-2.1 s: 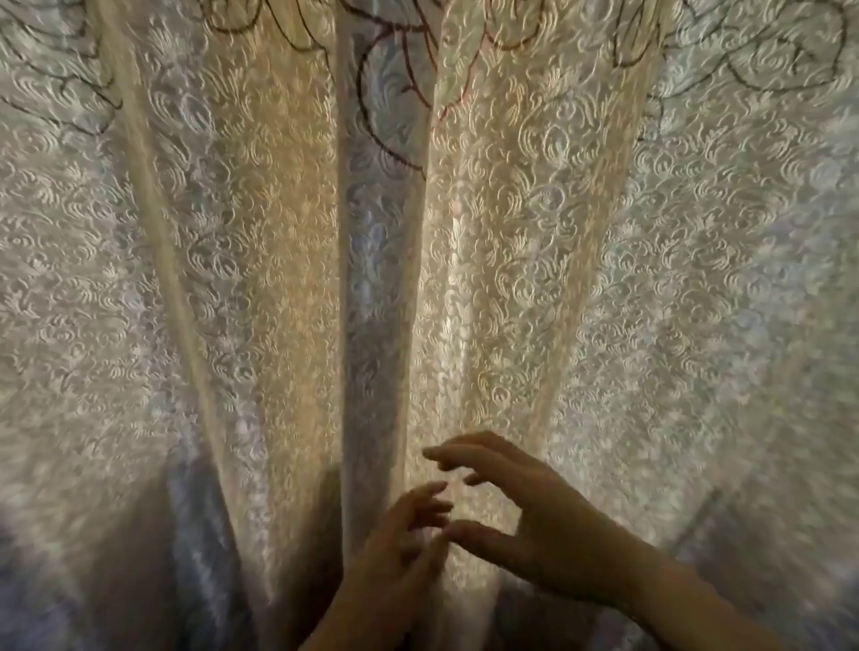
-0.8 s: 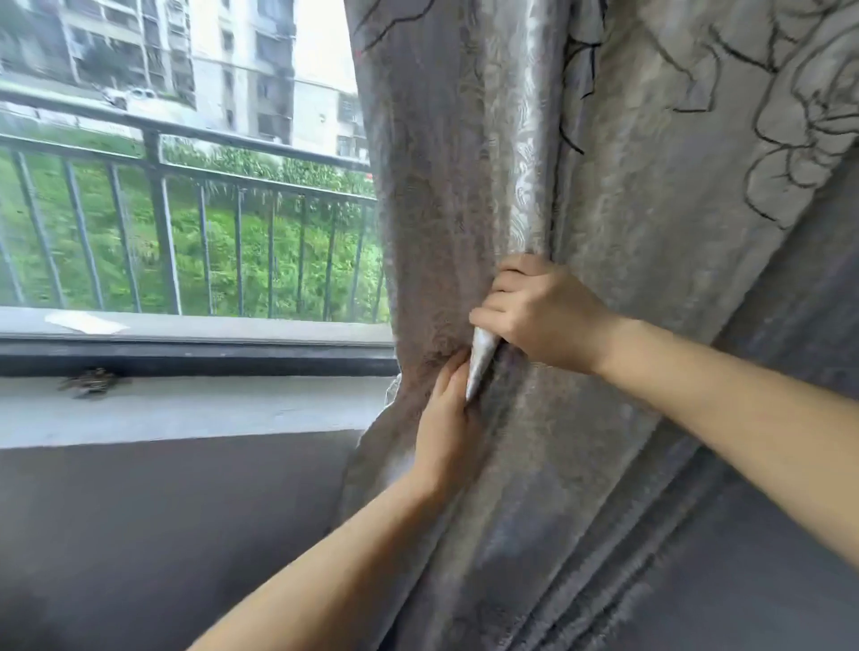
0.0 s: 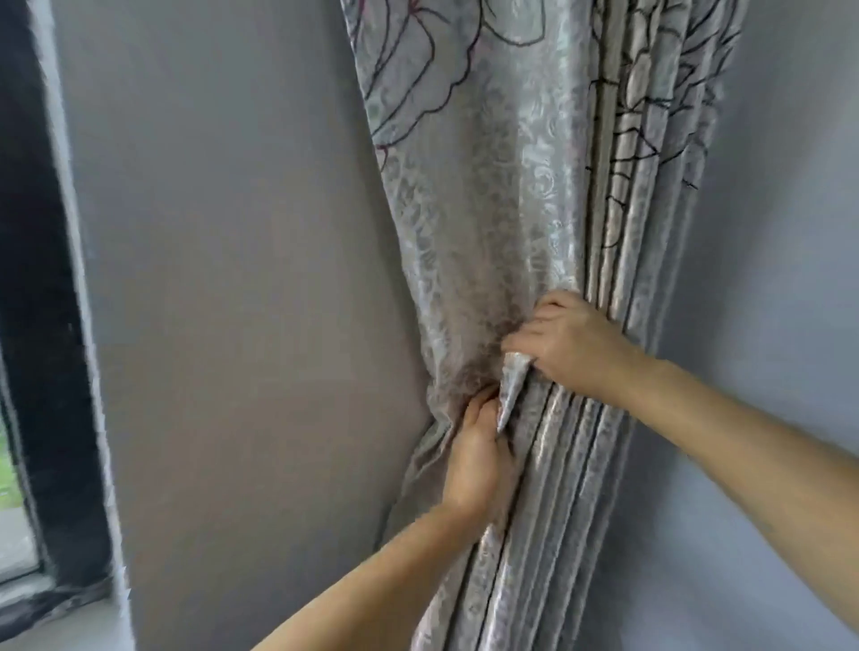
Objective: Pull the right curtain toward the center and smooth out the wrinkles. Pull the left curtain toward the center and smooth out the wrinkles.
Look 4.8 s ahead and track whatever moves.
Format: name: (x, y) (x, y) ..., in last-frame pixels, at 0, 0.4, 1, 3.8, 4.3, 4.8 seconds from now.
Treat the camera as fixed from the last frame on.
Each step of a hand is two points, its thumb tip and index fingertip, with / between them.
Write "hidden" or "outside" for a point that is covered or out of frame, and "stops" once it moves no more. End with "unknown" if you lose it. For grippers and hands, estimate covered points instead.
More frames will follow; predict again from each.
silver floral curtain: (537, 295) (636, 290) (578, 355) hidden hidden hidden
left hand: (502, 419)/(512, 386) (576, 401)/(577, 389) (530, 482)/(519, 470) unknown
right hand: (532, 338)/(512, 350) (608, 358)/(589, 336) (561, 424)/(517, 370) unknown

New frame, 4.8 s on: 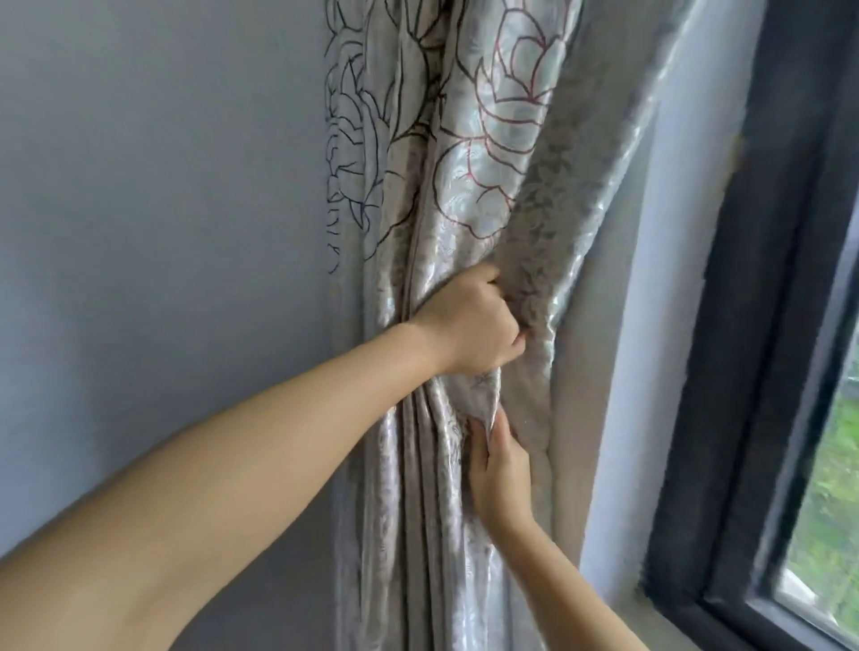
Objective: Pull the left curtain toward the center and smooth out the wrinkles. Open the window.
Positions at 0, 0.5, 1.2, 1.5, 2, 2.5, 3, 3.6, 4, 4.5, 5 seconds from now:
silver floral curtain: (450, 295) (415, 258) (367, 276) (393, 312) (441, 433) outside outside outside hidden hidden hidden
dark-framed window sash with handle: (825, 443) (825, 443) (825, 443) (825, 443) (825, 443) (825, 443) (825, 443) (825, 443) (825, 443) outside outside
left hand: (522, 330)/(475, 332) (403, 279)/(379, 285) (389, 285)/(373, 290) (387, 360)/(388, 366) (349, 513)/(375, 499) outside outside unknown
right hand: (478, 429)/(480, 392) (372, 329)/(389, 315) (365, 328)/(373, 316) (389, 385)/(395, 362) outside unknown

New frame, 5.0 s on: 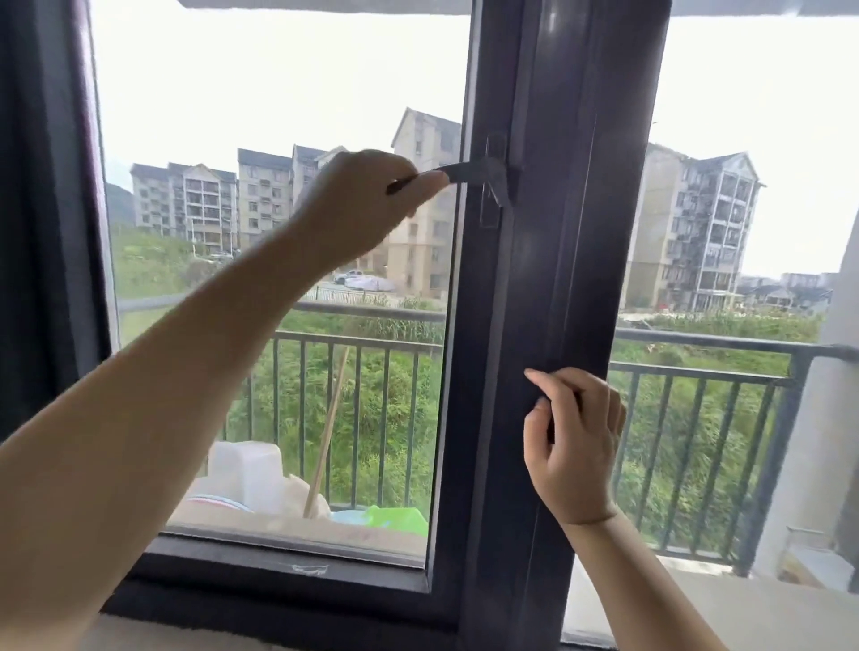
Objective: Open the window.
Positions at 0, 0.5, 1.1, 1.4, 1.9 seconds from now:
dark-framed window sash with handle: (289, 275) (255, 275) (247, 301) (265, 287) (278, 289)
left hand: (439, 171)/(416, 213) (352, 293)/(355, 225) (341, 327)/(358, 277) (351, 321)/(367, 275) (369, 308)/(379, 271)
right hand: (549, 395)/(532, 371) (423, 352)/(414, 331) (384, 395)/(393, 350) (382, 370)/(395, 333) (381, 334)/(394, 312)

